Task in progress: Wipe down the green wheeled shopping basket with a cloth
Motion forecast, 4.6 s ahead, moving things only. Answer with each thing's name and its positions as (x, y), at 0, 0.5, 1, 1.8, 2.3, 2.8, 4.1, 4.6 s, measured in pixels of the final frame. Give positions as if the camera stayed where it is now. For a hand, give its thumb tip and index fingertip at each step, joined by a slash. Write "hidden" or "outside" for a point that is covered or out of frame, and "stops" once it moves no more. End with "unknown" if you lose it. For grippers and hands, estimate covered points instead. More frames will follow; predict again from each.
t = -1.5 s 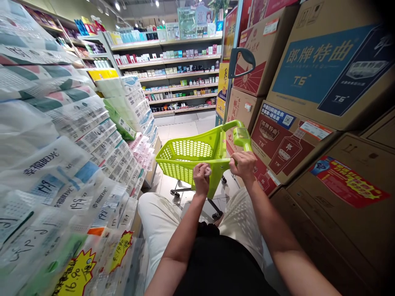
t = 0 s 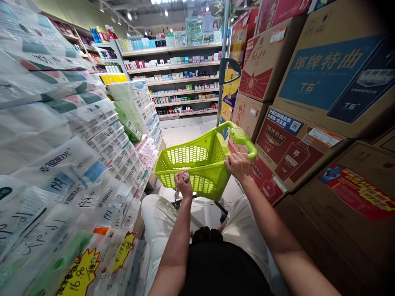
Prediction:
small pinkish cloth: (185, 177) (180, 176) (190, 177) (197, 173) (168, 174) (170, 176) (215, 164) (225, 173)
left hand: (187, 178)/(188, 171) (182, 178)/(182, 172) (190, 176)/(192, 170) (188, 173)/(194, 169) (172, 175)/(177, 172) (163, 177)/(168, 172) (211, 167)/(216, 164) (221, 175)/(225, 168)
right hand: (228, 158)/(229, 162) (228, 159)/(229, 163) (221, 162)/(221, 163) (210, 171)/(207, 168) (204, 172)/(202, 170) (202, 174)/(199, 170) (238, 162)/(232, 157) (237, 163)/(231, 158)

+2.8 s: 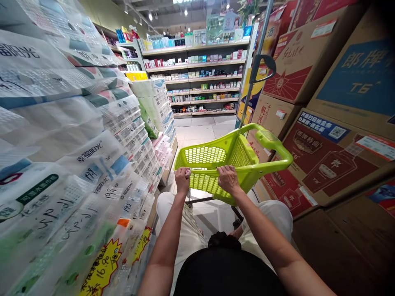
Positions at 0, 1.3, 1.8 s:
small pinkish cloth: (187, 173) (237, 165) (248, 176)
left hand: (181, 173)/(185, 168) (233, 168)/(239, 165) (243, 177)/(249, 170)
right hand: (221, 174)/(217, 170) (263, 165)/(256, 159) (261, 166)/(254, 160)

